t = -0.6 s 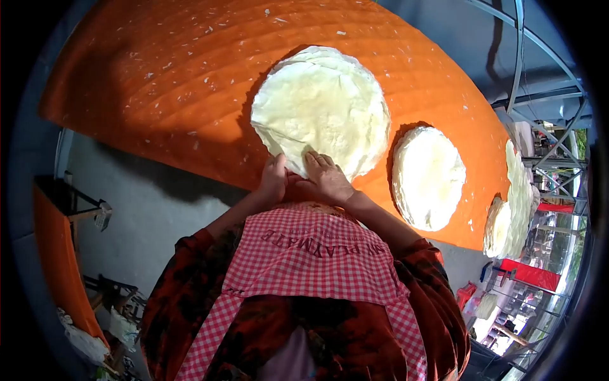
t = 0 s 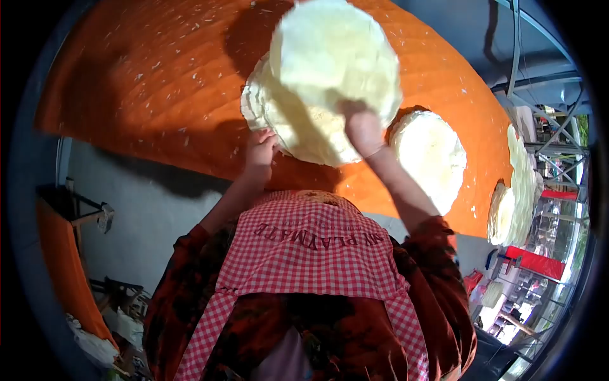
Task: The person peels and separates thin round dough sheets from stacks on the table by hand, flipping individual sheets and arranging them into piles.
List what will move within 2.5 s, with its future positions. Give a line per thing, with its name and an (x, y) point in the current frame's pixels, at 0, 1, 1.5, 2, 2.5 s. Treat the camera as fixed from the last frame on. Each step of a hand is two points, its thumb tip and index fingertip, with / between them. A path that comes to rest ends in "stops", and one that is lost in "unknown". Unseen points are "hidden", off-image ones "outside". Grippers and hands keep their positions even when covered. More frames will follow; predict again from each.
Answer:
thin round dough sheets: (335, 59) (329, 99) (342, 25) (324, 93) (302, 102)
left hand: (274, 136)/(271, 129) (299, 145)/(297, 136) (291, 139)/(283, 130) (291, 140)/(292, 141) (301, 133)/(298, 128)
right hand: (349, 115)/(345, 109) (316, 158)/(320, 134) (392, 62)/(382, 55) (330, 140)/(324, 132) (337, 123)/(341, 123)

